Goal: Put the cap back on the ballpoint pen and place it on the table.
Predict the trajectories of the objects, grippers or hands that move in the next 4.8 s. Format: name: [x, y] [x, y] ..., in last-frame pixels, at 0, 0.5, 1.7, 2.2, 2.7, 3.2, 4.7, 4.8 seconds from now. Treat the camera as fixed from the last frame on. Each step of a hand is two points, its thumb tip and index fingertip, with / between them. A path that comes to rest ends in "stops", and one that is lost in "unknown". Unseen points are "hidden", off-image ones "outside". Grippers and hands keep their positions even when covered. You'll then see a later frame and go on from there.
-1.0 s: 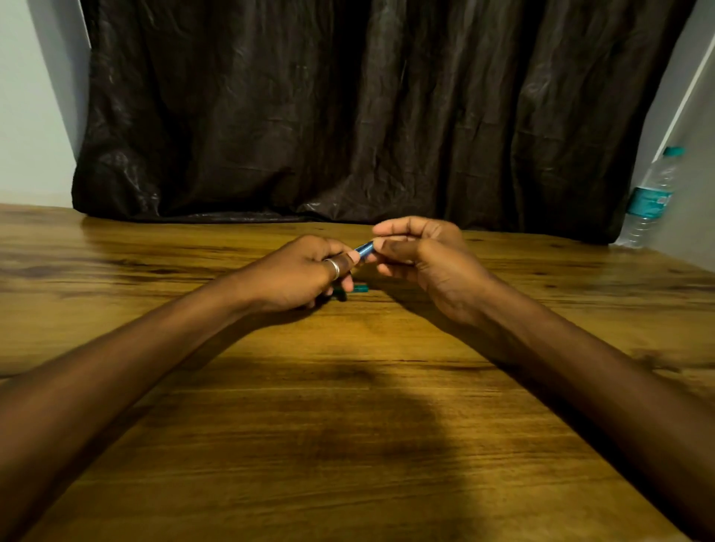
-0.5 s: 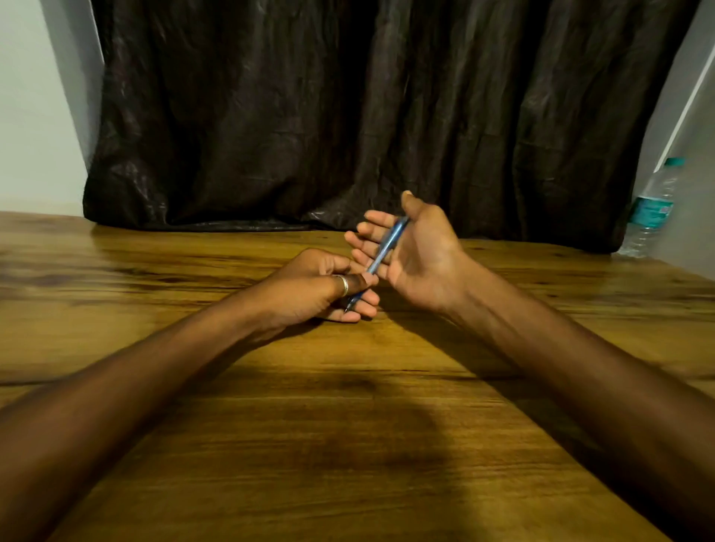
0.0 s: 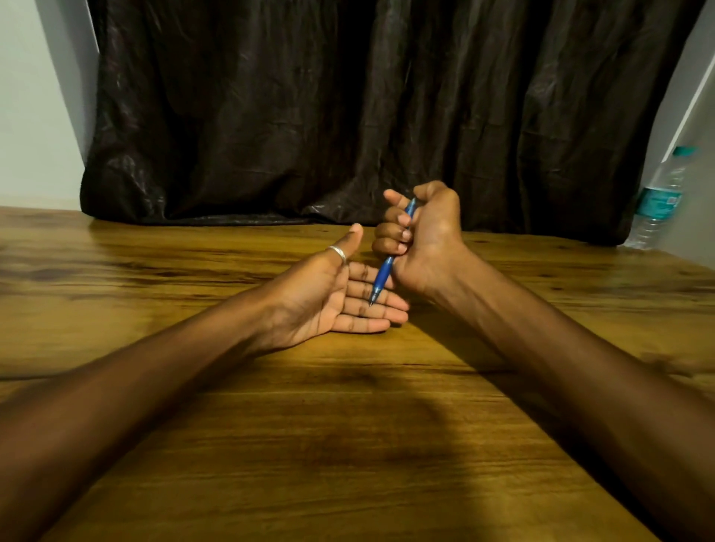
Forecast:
blue pen: [392, 253] [400, 257] [404, 256] [405, 257] [405, 258] stops
left hand: [361, 226]/[395, 288] [366, 225]/[401, 297] [372, 226]/[403, 296] [372, 228]/[403, 297] [375, 229]/[404, 297] [372, 229]/[403, 296] [398, 273]/[408, 296] [406, 308]/[410, 297]
right hand: [410, 194]/[388, 197] [417, 199]/[394, 199] [422, 197]/[400, 197] [423, 200]/[402, 199] stops

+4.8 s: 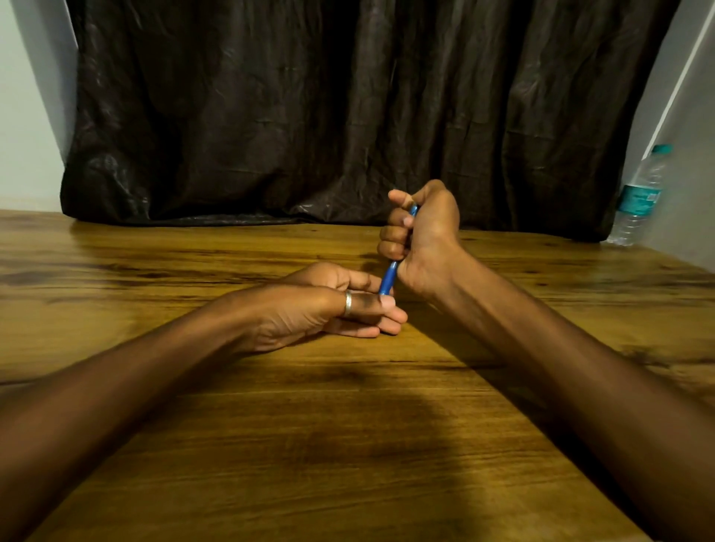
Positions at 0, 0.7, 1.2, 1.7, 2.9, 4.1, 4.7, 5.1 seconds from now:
blue pen: [395, 259] [398, 258] [398, 259] [396, 258] [370, 241] [373, 274] [370, 296] [370, 296]
small teal and white lead case: hidden hidden hidden hidden hidden [334, 297] [350, 297] [349, 297]
left hand: [391, 306]/[397, 295] [368, 335]/[392, 291] [372, 331]/[392, 293] [380, 320]/[398, 292] [364, 258]/[368, 262] [349, 282]/[341, 287] [345, 281]/[349, 288] [349, 279]/[355, 283]
right hand: [408, 204]/[392, 200] [411, 202]/[395, 199] [410, 205]/[394, 199] [410, 205]/[394, 199] [382, 190]/[360, 205] [369, 263]/[372, 271] [359, 282]/[371, 290] [358, 284]/[374, 289]

